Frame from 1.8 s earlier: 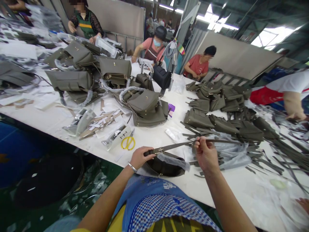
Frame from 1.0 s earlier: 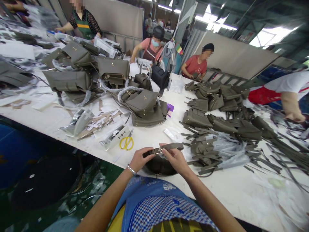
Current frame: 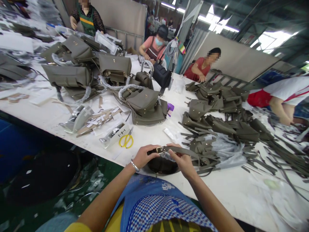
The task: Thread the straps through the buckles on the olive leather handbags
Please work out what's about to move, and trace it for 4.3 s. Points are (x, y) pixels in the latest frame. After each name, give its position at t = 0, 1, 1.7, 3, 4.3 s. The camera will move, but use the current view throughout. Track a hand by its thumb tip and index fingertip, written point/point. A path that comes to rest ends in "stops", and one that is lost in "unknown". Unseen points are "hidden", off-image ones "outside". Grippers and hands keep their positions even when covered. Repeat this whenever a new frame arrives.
olive leather strap with clear plastic sleeve: (176, 150) (174, 150) (180, 143) (167, 152) (148, 145)
left hand: (159, 155)/(161, 148) (161, 151)/(162, 149) (159, 158)/(161, 149) (160, 155)/(160, 149) (123, 141)/(123, 138)
right hand: (170, 151)/(167, 146) (170, 153)/(165, 147) (193, 139)/(190, 135) (171, 154)/(171, 152) (161, 150)/(162, 147)

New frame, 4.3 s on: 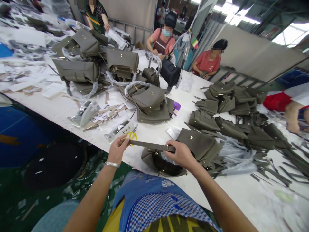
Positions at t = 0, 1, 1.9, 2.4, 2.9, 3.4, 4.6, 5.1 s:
olive leather handbag: (164, 162) (166, 167) (164, 169) (167, 169) (168, 168) (164, 168) (168, 166) (171, 165)
olive leather strap with clear plastic sleeve: (152, 146) (175, 149) (165, 161) (166, 160) (164, 159) (158, 156) (171, 156) (176, 156)
left hand: (127, 139)/(128, 136) (159, 159)/(159, 151) (160, 160)/(160, 151) (160, 159)/(161, 152) (157, 158)/(155, 152) (155, 155)/(153, 150) (164, 152)/(166, 151) (173, 161)/(172, 156)
right hand: (165, 152)/(166, 149) (174, 144)/(173, 143) (164, 154)/(165, 157) (161, 154)/(164, 159) (159, 154)/(156, 147) (159, 156)/(156, 152) (173, 161)/(170, 155) (183, 156)/(179, 153)

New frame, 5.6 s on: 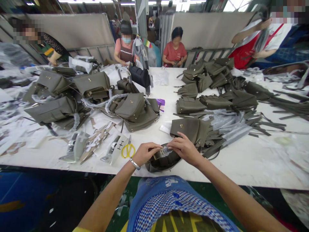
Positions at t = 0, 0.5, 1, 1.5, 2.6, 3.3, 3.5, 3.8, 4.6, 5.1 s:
olive leather handbag: (163, 160) (164, 160) (164, 157) (161, 161) (165, 158) (166, 158) (155, 165) (151, 166) (153, 164) (153, 162)
olive leather strap with clear plastic sleeve: (166, 150) (166, 151) (166, 147) (175, 146) (167, 148) (168, 146) (164, 135) (159, 133) (172, 142) (174, 142)
left hand: (160, 150)/(164, 149) (153, 152)/(156, 152) (143, 155)/(145, 149) (155, 156)/(156, 156) (149, 162)/(149, 152) (148, 162)/(147, 159) (149, 158)/(149, 154) (151, 158)/(151, 154) (151, 166)/(151, 164) (152, 160)/(152, 159)
right hand: (171, 148)/(167, 147) (176, 152)/(174, 138) (186, 143)/(178, 135) (159, 162)/(156, 155) (188, 142)/(185, 129) (150, 164)/(151, 163) (153, 157)/(155, 158) (160, 150)/(157, 151) (156, 167)/(156, 162) (156, 164)/(155, 162)

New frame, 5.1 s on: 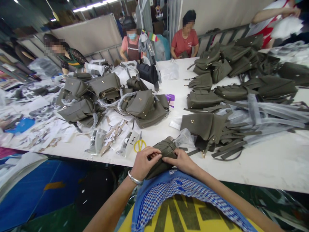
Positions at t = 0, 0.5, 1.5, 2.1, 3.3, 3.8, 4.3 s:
olive leather strap with clear plastic sleeve: (182, 138) (184, 140) (187, 140) (187, 144) (186, 143) (181, 141) (184, 145)
left hand: (160, 155)/(160, 154) (162, 164)/(165, 161) (164, 156)/(165, 155) (164, 168)/(164, 167) (161, 170)/(157, 169) (146, 171)/(143, 170) (157, 162)/(154, 166)
right hand: (164, 159)/(164, 157) (167, 161)/(165, 160) (172, 157)/(169, 153) (193, 145)/(186, 141) (195, 135)/(189, 133) (190, 135)/(187, 131) (182, 140)/(174, 143)

